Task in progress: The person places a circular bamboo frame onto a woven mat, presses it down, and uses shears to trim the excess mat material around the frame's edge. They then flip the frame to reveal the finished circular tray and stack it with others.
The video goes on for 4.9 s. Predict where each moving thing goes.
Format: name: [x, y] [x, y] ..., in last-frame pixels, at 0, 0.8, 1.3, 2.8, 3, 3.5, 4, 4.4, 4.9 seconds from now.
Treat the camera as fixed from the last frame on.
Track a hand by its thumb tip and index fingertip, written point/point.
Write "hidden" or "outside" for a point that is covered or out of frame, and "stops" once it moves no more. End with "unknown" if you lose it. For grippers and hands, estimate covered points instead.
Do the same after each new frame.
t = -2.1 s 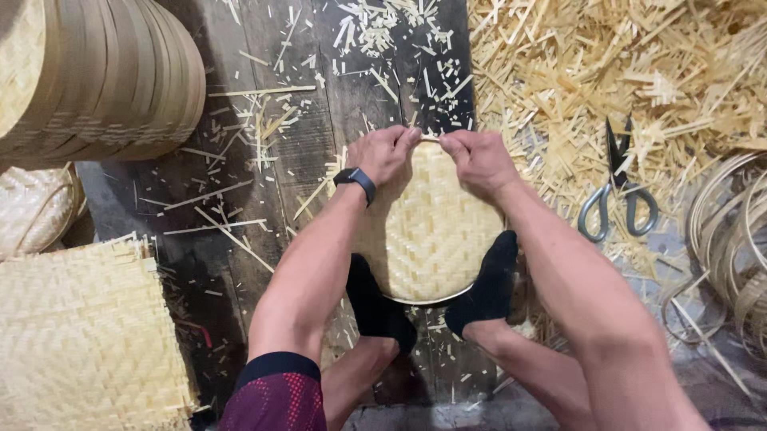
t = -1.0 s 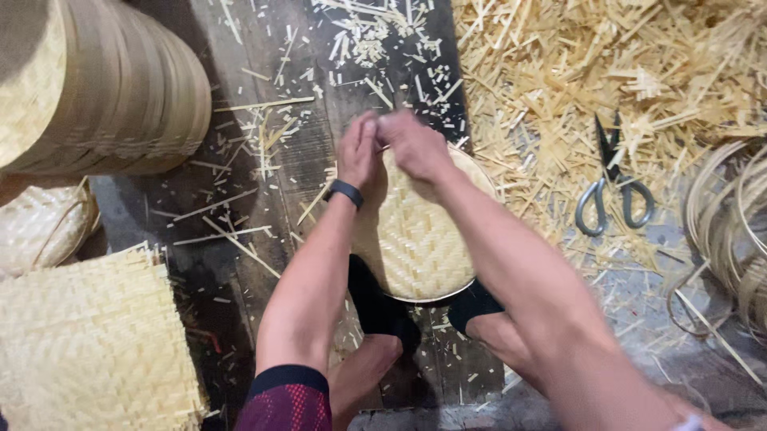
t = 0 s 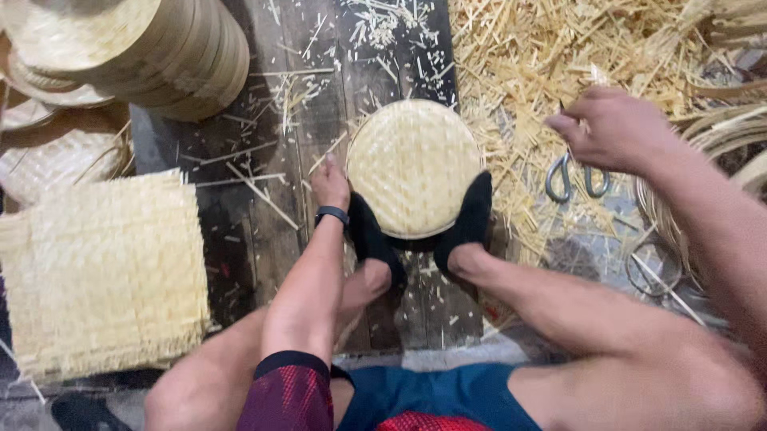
round woven bamboo tray: [415, 169] [414, 177] [437, 151] [411, 190] [408, 191] [409, 194] stops
round wooden mold: hidden hidden [438, 153] [410, 192] [407, 192] [408, 195] stops
metal shears: [573, 168] [573, 168] [573, 168] [554, 195] [548, 227] [495, 200] [496, 185] [494, 196] [496, 187]
left hand: [329, 157]/[332, 162] [339, 162]/[355, 166] [342, 133]/[368, 133] [444, 211]/[438, 165] [442, 213]/[436, 166] [439, 222]/[440, 174] [434, 230]/[445, 184] [430, 233]/[447, 188] [422, 244]/[447, 202]
right hand: [550, 123]/[562, 120] [487, 142]/[471, 153] [522, 119]/[498, 123] [539, 220]/[545, 220] [534, 245]/[548, 252] [494, 208]/[511, 209] [497, 202]/[513, 196] [495, 205]/[512, 206] [501, 192]/[515, 190]

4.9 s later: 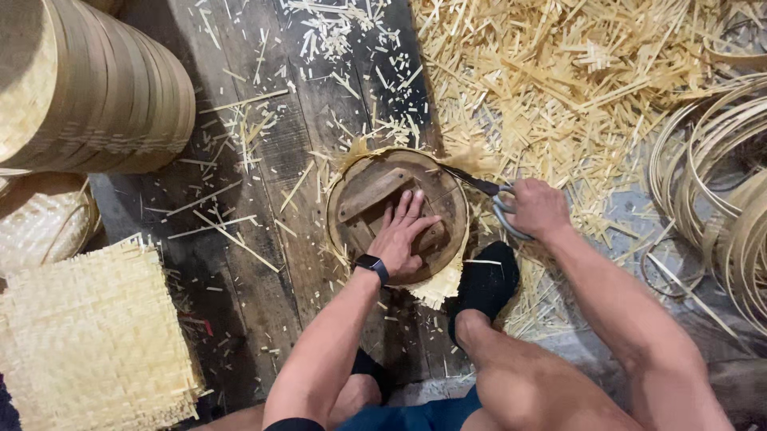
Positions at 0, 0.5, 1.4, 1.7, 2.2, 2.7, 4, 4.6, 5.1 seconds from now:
metal shears: [494, 192] [476, 188] [478, 178] [479, 178] [482, 174] [481, 186] [477, 182] [466, 173] [455, 169]
left hand: [414, 263]/[437, 217] [441, 235]/[399, 203] [416, 271]/[410, 216] [406, 262]/[403, 211] [432, 228]/[395, 182] [426, 255]/[418, 197] [432, 250]/[404, 206] [424, 267]/[412, 215] [404, 280]/[418, 228]
right hand: [499, 197]/[517, 191] [487, 201]/[500, 194] [478, 191]/[499, 186] [484, 189]/[497, 190] [486, 186]/[501, 182] [485, 197]/[504, 188] [487, 190]/[499, 187] [469, 185]/[493, 175] [464, 175]/[486, 162]

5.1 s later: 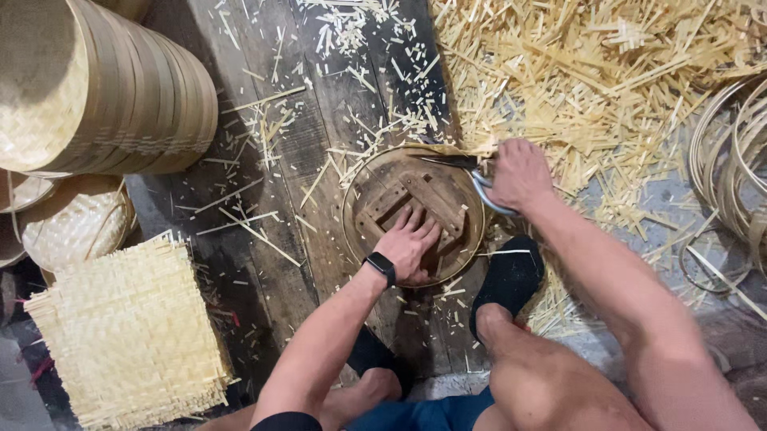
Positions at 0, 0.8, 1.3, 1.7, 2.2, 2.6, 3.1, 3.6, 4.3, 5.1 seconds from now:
round woven bamboo tray: [413, 215] [402, 223] [398, 224] [395, 206] [406, 214] [408, 231] [408, 222] [420, 218] [412, 200] [346, 180]
round wooden mold: [413, 215] [405, 223] [402, 225] [408, 222] [408, 222] [408, 222] [407, 222] [418, 221] [411, 203] [477, 244]
metal shears: [473, 165] [491, 181] [559, 140] [567, 235] [560, 124] [545, 138] stops
left hand: [422, 277]/[436, 224] [443, 253]/[420, 192] [428, 245]/[421, 195] [459, 223]/[476, 208] [444, 173]/[447, 170] [434, 164]/[422, 164] [382, 149]/[372, 165] [355, 198]/[350, 200] [375, 254]/[371, 253] [294, 198]/[298, 181]
right hand: [484, 170]/[508, 156] [510, 193]/[522, 186] [548, 143]/[556, 159] [576, 254]/[594, 252] [569, 155]/[588, 153] [474, 216]/[477, 218] [472, 224]/[479, 222] [484, 214]/[488, 206] [478, 218]/[483, 213] [555, 215]/[516, 199]

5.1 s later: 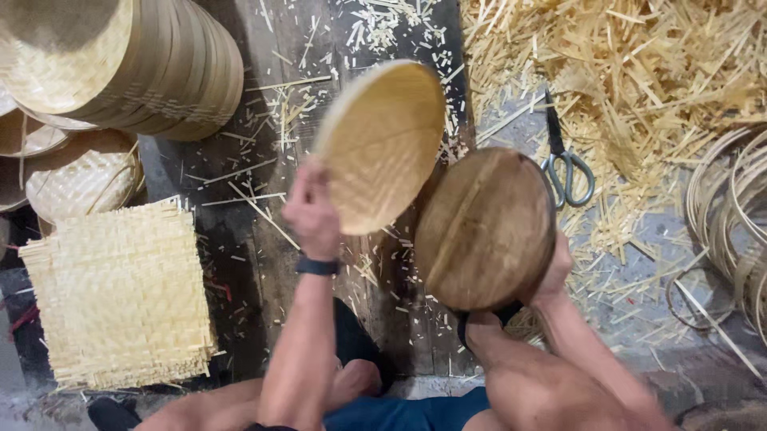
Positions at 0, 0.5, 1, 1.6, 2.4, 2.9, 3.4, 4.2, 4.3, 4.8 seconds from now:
round woven bamboo tray: [379, 147] [399, 183] [390, 155] outside [33, 80] stops
round wooden mold: [485, 230] hidden hidden [383, 185] [383, 185] [383, 185] [383, 185] [383, 185] [383, 185] hidden
square woven bamboo mat: [120, 295] [120, 295] [120, 295] [120, 295] [135, 281] [293, 171] [412, 177] [432, 159] [444, 172] [408, 178]
left hand: [317, 166]/[321, 152] [323, 147]/[326, 152] [444, 231]/[451, 198] [110, 85]/[107, 61] [218, 271]/[183, 270] [281, 289]/[283, 278] [337, 192]/[319, 192] [385, 225]/[383, 222] [414, 240]/[410, 232] [341, 199]/[329, 194]
right hand: [555, 222]/[520, 204] [485, 234]/[462, 237] [474, 252]/[479, 257] [481, 249]/[482, 252] [483, 247]/[485, 250] [490, 217]/[479, 217] [471, 191]/[481, 187] [414, 226]/[410, 185] [414, 215]/[415, 182] [400, 218]/[401, 179]

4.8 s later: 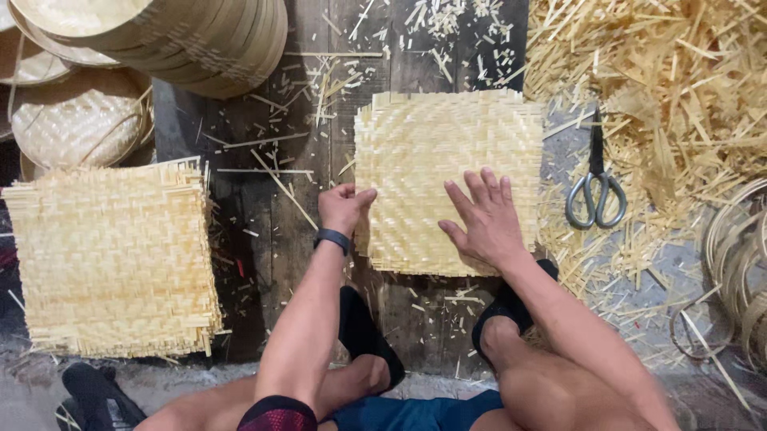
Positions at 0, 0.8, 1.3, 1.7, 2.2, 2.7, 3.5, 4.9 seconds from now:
square woven bamboo mat: [448, 182] [447, 181] [441, 178] [430, 177] [431, 173] [429, 176] [440, 171] [440, 171]
circular bamboo hoop: hidden hidden hidden hidden hidden outside [590, 173] [469, 208]
left hand: [373, 193]/[356, 186] [441, 240]/[443, 187] [442, 245]/[441, 184] [444, 262]/[442, 185] [437, 257]/[434, 181] [432, 256]/[432, 184] [414, 142]/[432, 170] [352, 143]/[371, 169]
right hand: [443, 224]/[449, 183] [446, 133]/[454, 102] [440, 128]/[442, 100] [437, 124]/[440, 112] outside outside outside/[742, 159] [606, 169]/[563, 166]

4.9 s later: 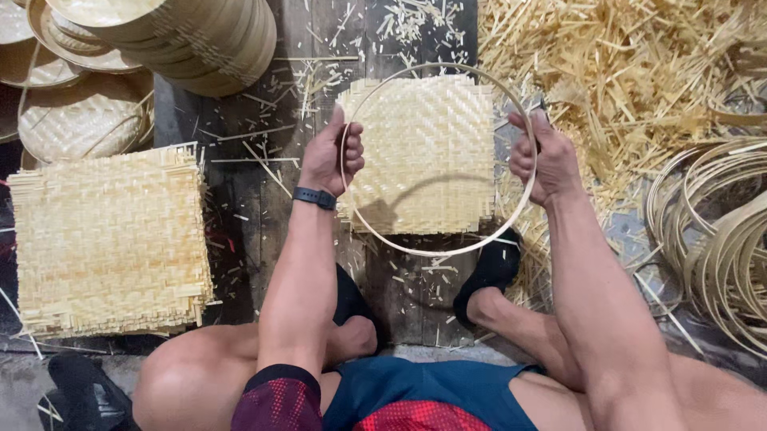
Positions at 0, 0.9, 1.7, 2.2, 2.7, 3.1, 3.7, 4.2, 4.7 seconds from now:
square woven bamboo mat: [417, 156] [417, 156] [417, 156] [417, 156] [414, 144] [409, 142] [411, 156] stops
circular bamboo hoop: [439, 159] [411, 156] [412, 156] [409, 156] [416, 148] [413, 142] [413, 155] stops
left hand: [335, 108]/[353, 132] [343, 171]/[336, 157] [346, 169]/[340, 163] [341, 166]/[337, 162] [406, 91]/[408, 83] [408, 81]/[407, 83] [410, 86]/[404, 101] [407, 88]/[397, 108] [351, 110]/[353, 144]
right hand: [543, 112]/[513, 119] [476, 159]/[481, 144] [476, 154]/[484, 148] [474, 153]/[482, 150] [388, 214]/[379, 182] [420, 114]/[418, 94] [449, 92]/[453, 110] [439, 76]/[448, 95] [362, 75]/[395, 97]

